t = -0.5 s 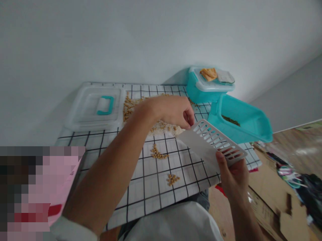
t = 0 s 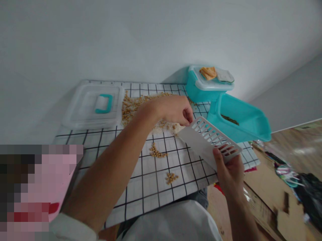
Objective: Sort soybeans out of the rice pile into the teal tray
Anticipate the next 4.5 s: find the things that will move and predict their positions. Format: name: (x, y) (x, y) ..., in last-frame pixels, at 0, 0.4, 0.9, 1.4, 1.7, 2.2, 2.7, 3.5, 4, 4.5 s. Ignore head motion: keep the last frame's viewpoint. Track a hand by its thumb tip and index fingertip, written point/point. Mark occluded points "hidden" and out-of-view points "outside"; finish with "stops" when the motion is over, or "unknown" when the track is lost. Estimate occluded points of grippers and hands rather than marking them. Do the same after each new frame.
white slotted plastic basket: (209, 141) (205, 142) (200, 146) (197, 141) (208, 132) (202, 130) (202, 132) (201, 132) stops
left hand: (188, 125)/(192, 126) (183, 127)/(187, 127) (178, 130)/(181, 131) (176, 122)/(179, 120) (180, 116)/(184, 112) (181, 118)/(186, 119) (180, 120)/(184, 120) (181, 121)/(183, 122) (177, 124)/(178, 123) (177, 120)/(181, 117)
right hand: (215, 150)/(218, 147) (212, 150)/(215, 148) (206, 155)/(210, 150) (206, 151)/(208, 147) (213, 142)/(215, 137) (207, 140)/(210, 135) (207, 141)/(210, 136) (207, 141)/(209, 137) stops

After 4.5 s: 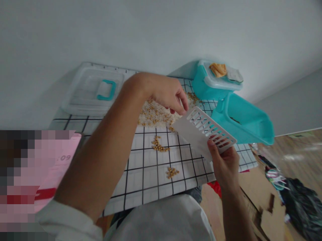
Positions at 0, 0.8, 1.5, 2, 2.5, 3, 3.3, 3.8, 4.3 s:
white slotted plastic basket: (204, 132) (201, 133) (197, 138) (201, 140) (196, 141) (204, 129) (204, 137) (200, 139) (209, 133)
left hand: (184, 115)/(187, 112) (181, 108)/(180, 108) (181, 107)/(179, 108) (182, 107)/(178, 108) (182, 108)/(179, 108) (176, 104)/(175, 106) (173, 103)/(173, 106) stops
right hand: (209, 142)/(211, 137) (207, 143)/(208, 138) (204, 148)/(205, 144) (207, 153)/(208, 149) (204, 151)/(205, 146) (210, 138)/(211, 133) (210, 146)/(211, 141) (203, 149)/(204, 145) (215, 141)/(217, 138)

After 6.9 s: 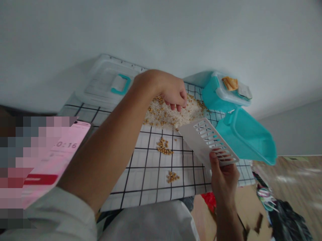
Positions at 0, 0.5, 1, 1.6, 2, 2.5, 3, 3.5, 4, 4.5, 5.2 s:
white slotted plastic basket: (207, 143) (205, 153) (205, 142) (201, 152) (204, 154) (198, 161) (197, 148) (217, 138) (225, 148) (222, 148) (224, 152)
left hand: (185, 109)/(183, 111) (185, 108)/(182, 111) (186, 108)/(183, 110) (188, 107)/(183, 110) (188, 107)/(183, 110) (189, 107)/(183, 110) (188, 106)/(184, 110) (187, 107)/(183, 109) (186, 106)/(183, 109) (190, 115)/(192, 119) (232, 122)/(218, 127)
right hand: (212, 155)/(213, 150) (211, 165)/(212, 160) (209, 153)/(211, 149) (207, 163)/(207, 158) (210, 167)/(211, 163) (204, 174)/(204, 170) (202, 161)/(204, 157) (222, 151)/(224, 148) (228, 159)/(231, 157) (225, 159)/(226, 157) (229, 165)/(226, 160)

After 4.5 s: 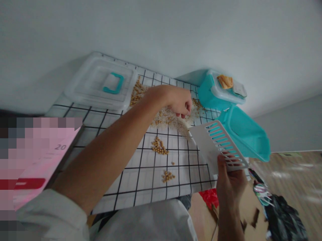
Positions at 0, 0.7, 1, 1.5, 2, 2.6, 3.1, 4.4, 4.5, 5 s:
white slotted plastic basket: (217, 147) (220, 150) (215, 145) (211, 138) (210, 135) (204, 139) (197, 150) (197, 141) (193, 121) (144, 100)
left hand: (186, 114)/(187, 118) (226, 120)/(213, 126) (201, 130)/(205, 132) (195, 131)/(196, 130) (194, 128)/(194, 127) (186, 133)/(184, 132) (179, 139)/(180, 138) (179, 125)/(179, 120) (172, 119)/(171, 110) (126, 113)/(120, 101)
right hand: (220, 157)/(222, 155) (224, 163)/(222, 158) (219, 156)/(216, 150) (218, 148)/(214, 143) (219, 144)/(216, 140) (213, 149)/(210, 144) (205, 162)/(202, 155) (203, 157)/(197, 140) (204, 133)/(196, 124) (172, 101)/(168, 100)

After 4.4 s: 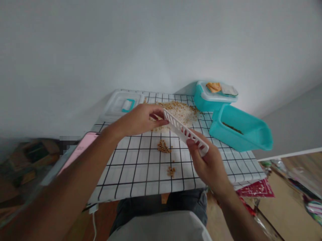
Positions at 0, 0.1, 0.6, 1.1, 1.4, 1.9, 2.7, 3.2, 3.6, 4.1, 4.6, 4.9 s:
white slotted plastic basket: (185, 133) (179, 118) (146, 111) (144, 112) (144, 112) (148, 113) (155, 114) (156, 115) (157, 117) (154, 115) (157, 117) (159, 116)
left hand: (170, 123)/(171, 120) (163, 119)/(164, 113) (135, 121)/(131, 115) (134, 122)/(129, 118) (135, 124)/(130, 120) (137, 125)/(132, 115) (140, 124)/(128, 107) (141, 125)/(132, 108) (141, 127)/(132, 110) (138, 127)/(131, 114) (142, 129)/(137, 116) (144, 131)/(138, 119)
right hand: (188, 142)/(182, 130) (185, 124)/(181, 120) (165, 108)/(163, 108) (164, 109)/(163, 110) (165, 109)/(165, 111) (168, 109)/(165, 110) (177, 114)/(170, 115) (178, 115)/(172, 115) (178, 116)/(174, 117) (176, 114)/(171, 114) (178, 114)/(174, 114) (179, 112)/(177, 113)

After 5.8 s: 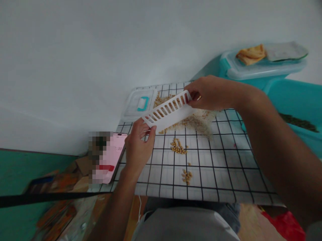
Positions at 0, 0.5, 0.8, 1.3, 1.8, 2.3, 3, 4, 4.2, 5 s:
white slotted plastic basket: (168, 111) (170, 113) (169, 113) (160, 116) (163, 117) (166, 119) (170, 121) (173, 123) (174, 123) (168, 109)
left hand: (155, 129)/(147, 117) (159, 132)/(152, 121) (157, 133)/(150, 122) (147, 131)/(138, 119) (150, 131)/(142, 119) (153, 135)/(145, 124) (157, 140)/(150, 128) (161, 144)/(157, 134) (162, 145)/(157, 135) (155, 125)/(147, 112)
right hand: (193, 103)/(190, 103) (196, 104)/(193, 104) (195, 103)/(193, 103) (188, 107)/(183, 108) (190, 111)/(184, 111) (193, 110)/(188, 111) (195, 110)/(190, 112) (198, 111)/(193, 112) (198, 112)/(195, 113) (195, 100)/(195, 101)

